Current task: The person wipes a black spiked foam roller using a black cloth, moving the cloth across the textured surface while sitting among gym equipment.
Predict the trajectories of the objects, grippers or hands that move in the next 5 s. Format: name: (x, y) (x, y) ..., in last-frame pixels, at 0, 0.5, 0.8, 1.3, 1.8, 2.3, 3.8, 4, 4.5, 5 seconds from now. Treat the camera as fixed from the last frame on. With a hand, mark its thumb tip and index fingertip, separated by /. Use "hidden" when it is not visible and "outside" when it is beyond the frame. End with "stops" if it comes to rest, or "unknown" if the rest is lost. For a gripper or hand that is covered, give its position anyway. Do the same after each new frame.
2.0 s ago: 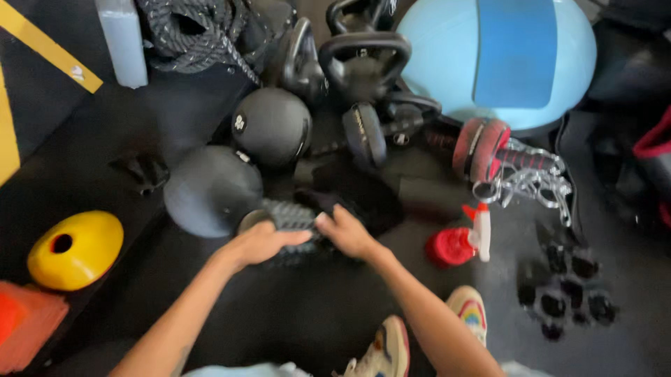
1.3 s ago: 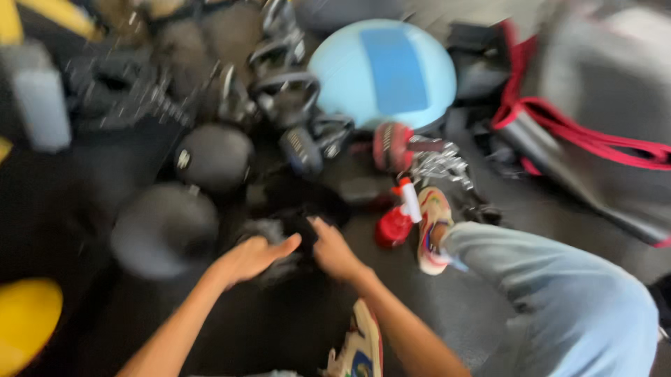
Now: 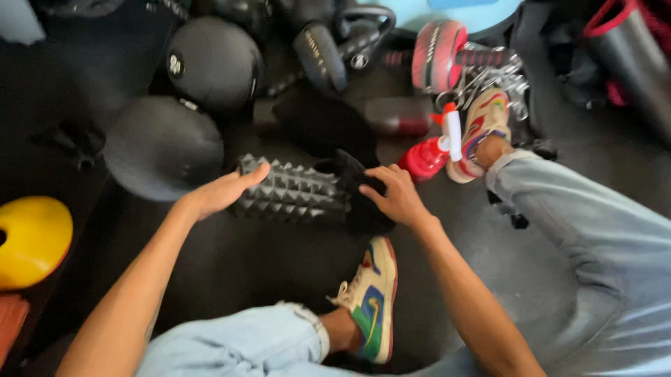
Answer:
black spiked foam roller: (301, 193) (306, 197) (308, 193) (310, 191) (312, 170) (302, 175) (313, 182) (286, 182) (312, 183) (293, 182)
black cloth: (364, 197) (362, 196) (363, 204) (379, 205) (429, 110) (451, 78) (372, 189) (332, 157) (367, 190) (354, 182)
left hand: (282, 167)/(257, 187) (321, 182)/(296, 201) (287, 164)/(290, 176) (282, 147)/(276, 161) (267, 137)/(259, 151) (255, 136)/(252, 153) (304, 181)/(271, 209) (323, 174)/(286, 203) (299, 182)/(263, 194) (289, 171)/(257, 191)
right hand: (363, 195)/(367, 180) (324, 211)/(324, 193) (349, 211)/(353, 199) (370, 207)/(364, 192) (463, 98)/(477, 61) (429, 113)/(426, 70) (375, 204)/(373, 187) (322, 194)/(311, 176) (370, 209)/(365, 199) (336, 214)/(326, 191)

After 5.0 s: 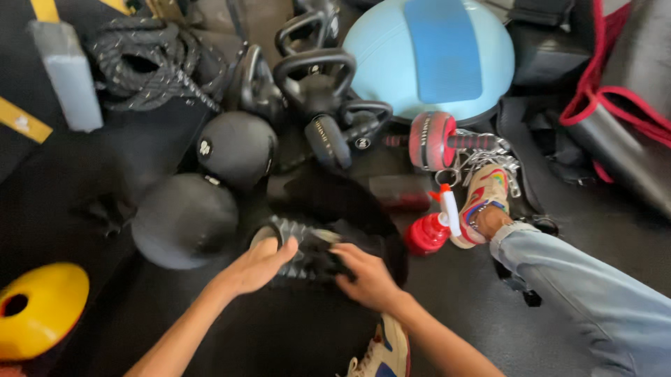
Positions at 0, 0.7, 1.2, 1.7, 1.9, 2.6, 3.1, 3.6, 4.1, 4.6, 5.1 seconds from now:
black spiked foam roller: (302, 251) (292, 246) (308, 245) (311, 247) (298, 244) (303, 249) (298, 247) (306, 248) (300, 268) (293, 264) (292, 261)
black cloth: (359, 251) (356, 244) (363, 244) (379, 261) (358, 244) (364, 263) (382, 246) (377, 256) (381, 259) (376, 263) (372, 267)
left hand: (299, 242)/(269, 259) (292, 230)/(271, 246) (303, 224)/(268, 230) (293, 229)/(262, 228) (294, 218)/(264, 231) (273, 204)/(271, 237) (268, 208)/(252, 231) (306, 240)/(275, 243) (265, 275)/(258, 288) (265, 234)/(243, 244) (276, 232)/(249, 246)
right hand: (342, 282)/(332, 260) (314, 272)/(309, 249) (353, 254)/(354, 237) (381, 261)/(387, 241) (327, 274)/(337, 251) (334, 333)/(330, 320) (399, 220)/(396, 219) (327, 283)/(349, 250) (362, 254)/(365, 261) (348, 273)/(345, 256) (344, 276)/(343, 267)

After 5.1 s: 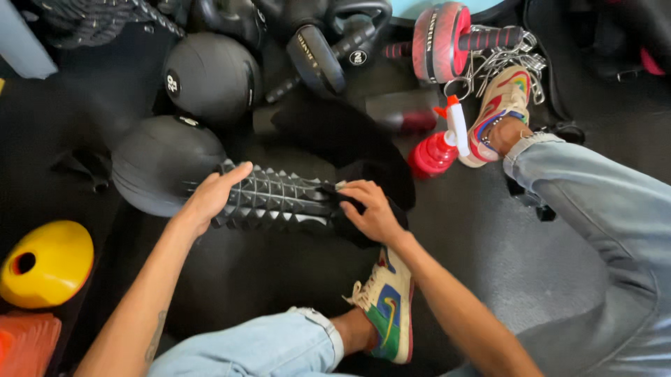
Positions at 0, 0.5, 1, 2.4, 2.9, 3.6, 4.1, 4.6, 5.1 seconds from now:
black spiked foam roller: (283, 199) (293, 200) (282, 205) (290, 196) (288, 194) (298, 190) (296, 189) (309, 196) (314, 199)
black cloth: (372, 197) (376, 196) (380, 203) (385, 201) (383, 196) (384, 198) (381, 192) stops
left hand: (258, 169)/(235, 186) (281, 176)/(265, 179) (244, 169)/(230, 189) (239, 174)/(219, 184) (246, 168)/(224, 184) (275, 191)/(262, 186) (274, 187)/(258, 181) (303, 202)/(283, 199) (311, 167)/(323, 179)
right hand: (342, 209)/(340, 199) (352, 193)/(356, 196) (379, 209)/(380, 203) (346, 218)/(346, 205) (356, 204)/(352, 198) (334, 222)/(326, 211) (339, 210)/(340, 201) (334, 209)/(330, 207) (326, 211)/(322, 209)

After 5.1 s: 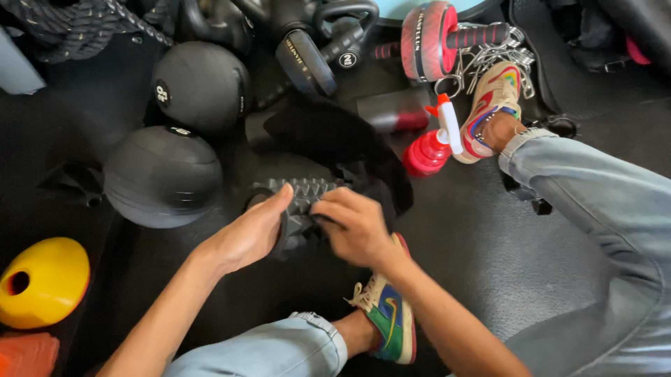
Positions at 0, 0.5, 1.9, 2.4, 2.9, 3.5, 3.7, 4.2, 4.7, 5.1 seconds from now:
black spiked foam roller: (304, 209) (290, 213) (289, 202) (295, 203) (286, 204) stops
black cloth: (375, 197) (368, 199) (387, 201) (381, 213) (384, 203) (420, 205) (419, 205) (417, 194) (417, 203) (419, 202)
left hand: (298, 178)/(313, 188) (292, 168)/(320, 195) (259, 171)/(244, 191) (244, 185)/(242, 192) (252, 177)/(244, 194) (243, 182)/(227, 197) (236, 184)/(221, 201) (242, 183)/(228, 199) (243, 184)/(230, 198) (236, 185)/(224, 198)
right hand: (317, 220)/(313, 219) (303, 219)/(294, 219) (378, 210)/(375, 201) (385, 204)/(375, 196) (382, 188)/(378, 188) (388, 191)/(399, 165) (426, 236)/(426, 217) (394, 199)/(396, 195) (395, 197)/(405, 182) (432, 226)/(435, 220)

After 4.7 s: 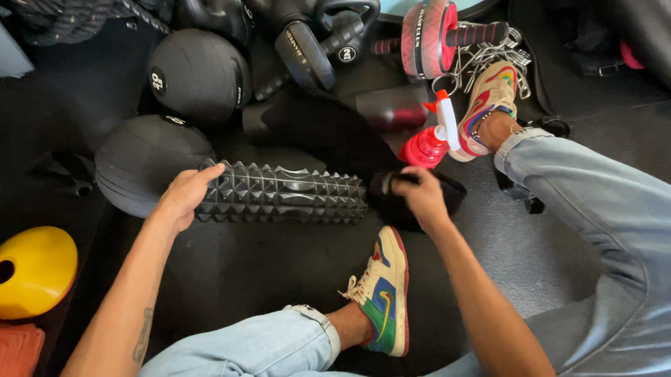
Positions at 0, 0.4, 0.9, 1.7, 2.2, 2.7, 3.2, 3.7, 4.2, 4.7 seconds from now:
black spiked foam roller: (281, 194) (280, 194) (289, 194) (288, 203) (292, 200) (289, 199) (298, 202) (294, 197) (295, 197) (295, 187)
black cloth: (414, 197) (415, 196) (415, 199) (399, 197) (403, 198) (386, 198) (397, 193) (395, 202) (395, 203) (404, 196)
left hand: (242, 170)/(228, 185) (235, 171)/(222, 185) (259, 163)/(242, 176) (264, 215)/(255, 195) (275, 200)/(268, 187) (307, 175)/(279, 191) (290, 181)/(262, 195) (302, 179)/(276, 185) (310, 202)/(274, 201) (309, 179)/(291, 174)
right hand: (393, 190)/(403, 175) (428, 221)/(430, 215) (380, 227)/(368, 206) (422, 192)/(414, 174) (368, 226)/(351, 204) (321, 207)/(321, 193) (422, 156)/(432, 174) (322, 221)/(325, 210) (336, 207)/(337, 210) (330, 205)/(326, 171)

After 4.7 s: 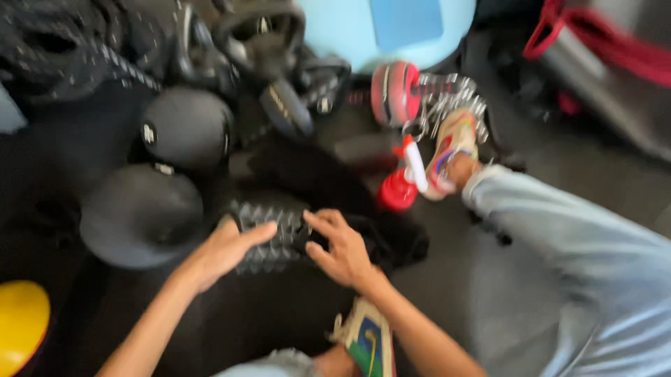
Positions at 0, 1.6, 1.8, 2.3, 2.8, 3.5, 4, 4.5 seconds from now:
black spiked foam roller: (275, 237) (273, 246) (270, 246) (277, 244) (273, 246) (272, 256) (269, 235) (257, 251)
black cloth: (377, 241) (378, 250) (381, 250) (383, 243) (369, 242) (373, 245) (334, 237) (310, 239)
left hand: (287, 229)/(272, 224) (278, 276)/(251, 267) (274, 274)/(255, 268) (278, 263)/(249, 258) (272, 268)/(238, 252) (278, 241)/(266, 251) (278, 286)/(268, 266) (292, 305)/(270, 291)
right hand: (309, 252)/(305, 220) (317, 241)/(317, 242) (328, 249)/(327, 245) (337, 249)/(342, 250) (343, 233)/(341, 233) (334, 229)/(337, 248) (301, 244)/(284, 223) (261, 257)/(255, 220)

